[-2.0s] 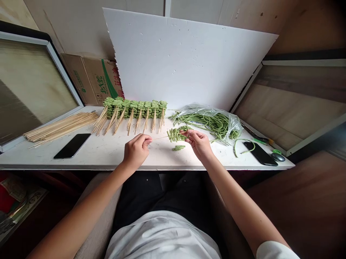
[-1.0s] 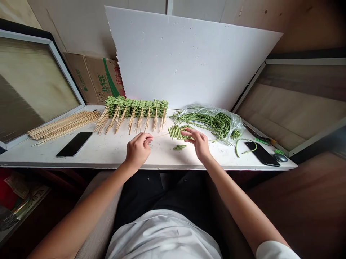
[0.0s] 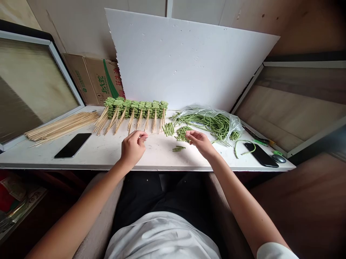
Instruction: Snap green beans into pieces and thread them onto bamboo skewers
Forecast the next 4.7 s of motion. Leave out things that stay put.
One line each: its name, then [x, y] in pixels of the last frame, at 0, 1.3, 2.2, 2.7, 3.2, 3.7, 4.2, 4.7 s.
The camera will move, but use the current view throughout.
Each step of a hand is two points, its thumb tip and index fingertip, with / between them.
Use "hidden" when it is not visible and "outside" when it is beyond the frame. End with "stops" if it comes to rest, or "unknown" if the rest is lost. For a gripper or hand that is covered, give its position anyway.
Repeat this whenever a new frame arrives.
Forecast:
bamboo skewer with green bean pieces: [166, 130] [169, 134] [170, 135] [169, 134] [171, 136] [171, 137] [173, 140] [167, 131]
left hand: [143, 136]/[146, 137] [146, 137]/[149, 140] [146, 138]/[150, 140] [146, 137]/[149, 140] [146, 139]/[151, 141] [147, 140]/[152, 143] [148, 142]/[153, 144] [144, 137]/[147, 138]
right hand: [186, 134]/[185, 135] [190, 130]/[188, 133] [188, 131]/[187, 134] [189, 131]/[188, 133] [188, 131]/[188, 134] [186, 133]/[185, 137] [183, 135]/[183, 139] [182, 141]/[182, 142]

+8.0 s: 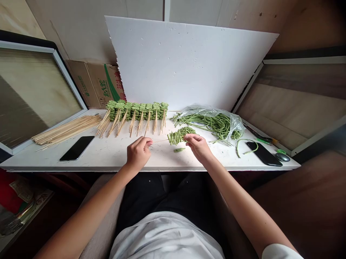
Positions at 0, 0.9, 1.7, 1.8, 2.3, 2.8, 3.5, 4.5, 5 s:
short green bean piece: hidden [180, 148] [183, 139] [182, 139] [186, 134] [186, 136] [186, 136] [180, 133] hidden
right hand: [185, 136]/[185, 138] [181, 148]/[180, 148] [181, 141]/[179, 142] [181, 139]/[180, 141] [189, 132]/[185, 133] [188, 133]/[185, 134] [187, 133]/[186, 134] [181, 140]/[178, 138] [183, 147]/[181, 149]

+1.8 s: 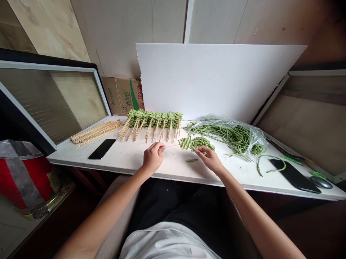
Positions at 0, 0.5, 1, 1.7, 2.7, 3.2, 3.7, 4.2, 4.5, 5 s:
short green bean piece: hidden hidden hidden hidden [193, 160] [195, 160] [204, 150] [201, 147] stops
right hand: [195, 150]/[194, 151] [203, 144]/[199, 144] [203, 144]/[200, 145] [202, 144]/[200, 145] [195, 150]/[192, 148] [196, 158]/[194, 160] [200, 148]/[200, 149] [203, 145]/[201, 145] stops

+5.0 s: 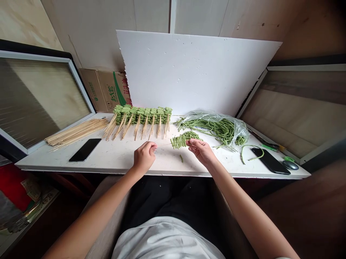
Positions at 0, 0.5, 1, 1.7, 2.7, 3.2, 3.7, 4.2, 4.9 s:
bamboo skewer with green bean pieces: [175, 142] [174, 144] [173, 142] [172, 139] [174, 142] [174, 142] [174, 143] [175, 143] [182, 140]
short green bean piece: [181, 158] [181, 158] [181, 158] [185, 148] [189, 142] [189, 142] [189, 143] [187, 143] hidden
right hand: [191, 140]/[189, 140] [190, 142]/[188, 143] [186, 144]/[185, 141] [183, 149]/[185, 150] [191, 139]/[188, 139] [191, 139]/[189, 139] [191, 139]/[188, 140] [189, 141]/[188, 142] [193, 137]/[192, 139]

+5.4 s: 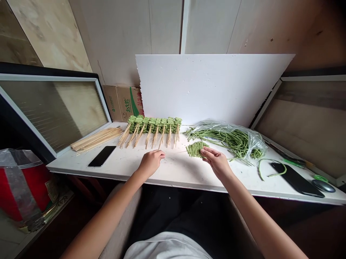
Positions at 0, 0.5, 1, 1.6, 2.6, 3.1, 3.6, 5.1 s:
bamboo skewer with green bean pieces: [191, 150] [170, 125] [166, 124] [161, 123] hidden hidden hidden hidden
left hand: [161, 156]/[165, 157] [155, 143]/[157, 143] unknown
right hand: [202, 150]/[202, 148] [209, 146]/[205, 147] [204, 150]/[200, 152] [201, 151]/[198, 153] [204, 151]/[200, 152] [232, 146]/[228, 141] unknown

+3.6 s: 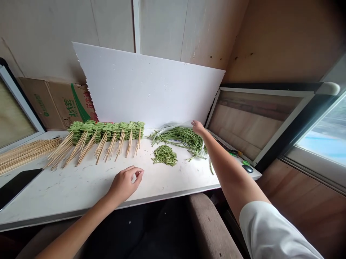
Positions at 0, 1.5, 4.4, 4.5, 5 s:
long green bean: hidden hidden [195, 133] [193, 133] [199, 120]
left hand: [141, 173]/[143, 175] [143, 167]/[145, 169] [137, 164]/[138, 166] stops

